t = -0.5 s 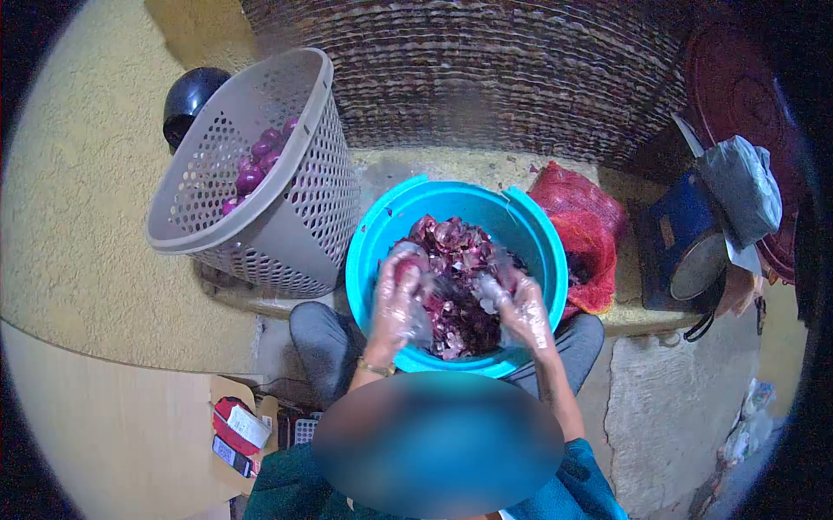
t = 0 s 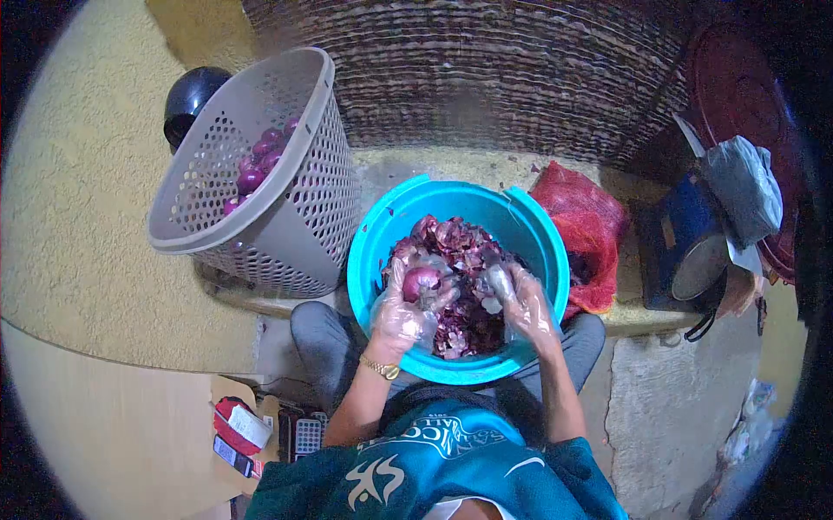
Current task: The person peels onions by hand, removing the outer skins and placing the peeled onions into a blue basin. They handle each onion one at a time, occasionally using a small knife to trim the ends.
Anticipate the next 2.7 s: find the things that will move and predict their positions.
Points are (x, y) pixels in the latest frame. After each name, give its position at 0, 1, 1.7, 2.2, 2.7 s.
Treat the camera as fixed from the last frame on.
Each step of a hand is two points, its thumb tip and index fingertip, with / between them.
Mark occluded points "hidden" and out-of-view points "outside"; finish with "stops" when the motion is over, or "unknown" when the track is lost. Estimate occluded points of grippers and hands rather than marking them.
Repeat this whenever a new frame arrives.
right hand: (497, 280)/(499, 265) (499, 284)/(493, 295) (502, 282)/(490, 291) (497, 297)/(492, 279) (514, 281)/(494, 289)

